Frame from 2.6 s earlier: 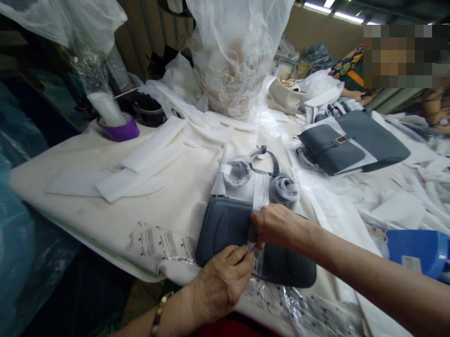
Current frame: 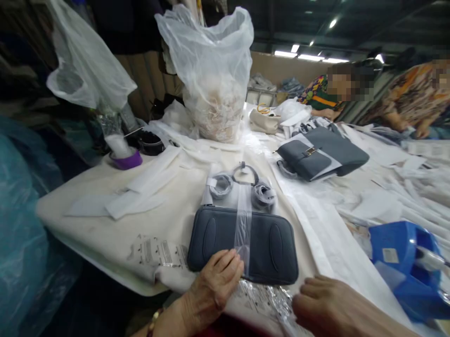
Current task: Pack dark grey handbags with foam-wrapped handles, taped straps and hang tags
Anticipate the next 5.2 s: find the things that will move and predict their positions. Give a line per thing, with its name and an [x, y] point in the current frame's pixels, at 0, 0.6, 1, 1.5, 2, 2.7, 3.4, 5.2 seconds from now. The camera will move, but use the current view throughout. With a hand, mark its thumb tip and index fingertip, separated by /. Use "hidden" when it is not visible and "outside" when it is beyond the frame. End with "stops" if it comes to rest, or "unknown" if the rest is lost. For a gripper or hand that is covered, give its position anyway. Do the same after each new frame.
dark grey handbag with foam-wrapped straps: [243, 229] [243, 229] [243, 229] [242, 226] [244, 230] [250, 228] [256, 219] [246, 235]
left hand: [237, 278]/[245, 265] [237, 280]/[245, 269] [236, 278]/[244, 270] [238, 285]/[245, 278] [227, 278]/[243, 267] [210, 252]/[202, 222] [203, 230]/[212, 209] [213, 198]/[208, 195]
right hand: [305, 312]/[311, 334] [243, 247]/[242, 253] [242, 237]/[241, 232] [246, 271]/[232, 263] [240, 305]/[230, 278] [292, 277]/[294, 249] [306, 263]/[312, 236] unknown

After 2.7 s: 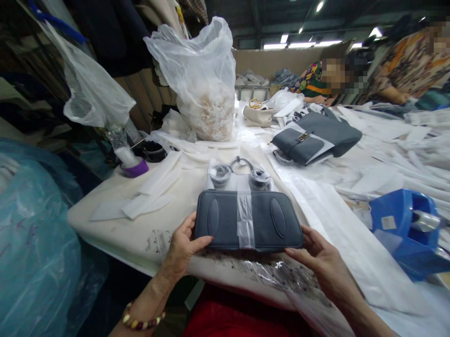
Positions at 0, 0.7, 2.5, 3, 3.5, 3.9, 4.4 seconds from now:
dark grey handbag with foam-wrapped straps: [246, 211] [248, 200] [245, 219] [248, 207] [244, 202] [246, 200] [244, 190]
left hand: [212, 234]/[203, 211] [204, 216]/[208, 195] [210, 189]/[207, 189] [265, 190]/[264, 179] [274, 201]/[278, 185] [266, 199]/[279, 183] [264, 206]/[272, 188]
right hand: [285, 246]/[288, 225] [294, 230]/[298, 208] unknown

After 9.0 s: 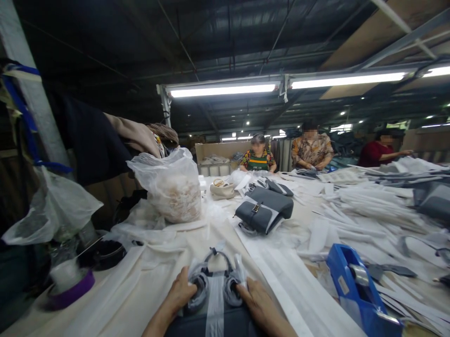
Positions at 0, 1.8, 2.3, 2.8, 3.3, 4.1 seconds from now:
dark grey handbag with foam-wrapped straps: [215, 304] [227, 276] stops
small hang tag on a string: hidden hidden [316, 253] [291, 271] [271, 292] [278, 297]
right hand: [243, 293]/[235, 291] [311, 240]/[316, 242] [314, 216]/[317, 219] [289, 217]/[294, 222] [265, 238]/[270, 241] [266, 246]/[275, 250]

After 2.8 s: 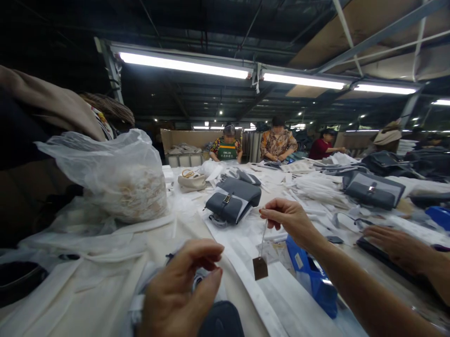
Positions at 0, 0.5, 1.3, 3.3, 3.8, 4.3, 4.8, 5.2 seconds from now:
dark grey handbag with foam-wrapped straps: [197, 307] [197, 307] [197, 307] [177, 299] [173, 296] [168, 292] [178, 289] [181, 300]
small hang tag on a string: [260, 268] [239, 296] [247, 305] [215, 256] [212, 262] [209, 269] [205, 277] [199, 270]
left hand: [213, 270]/[211, 254] [238, 276]/[243, 279] [234, 269]/[227, 278] [195, 255]/[192, 243] unknown
right hand: [259, 211]/[264, 214] [234, 238]/[240, 239] [236, 251]/[245, 253] [196, 253]/[195, 258] unknown

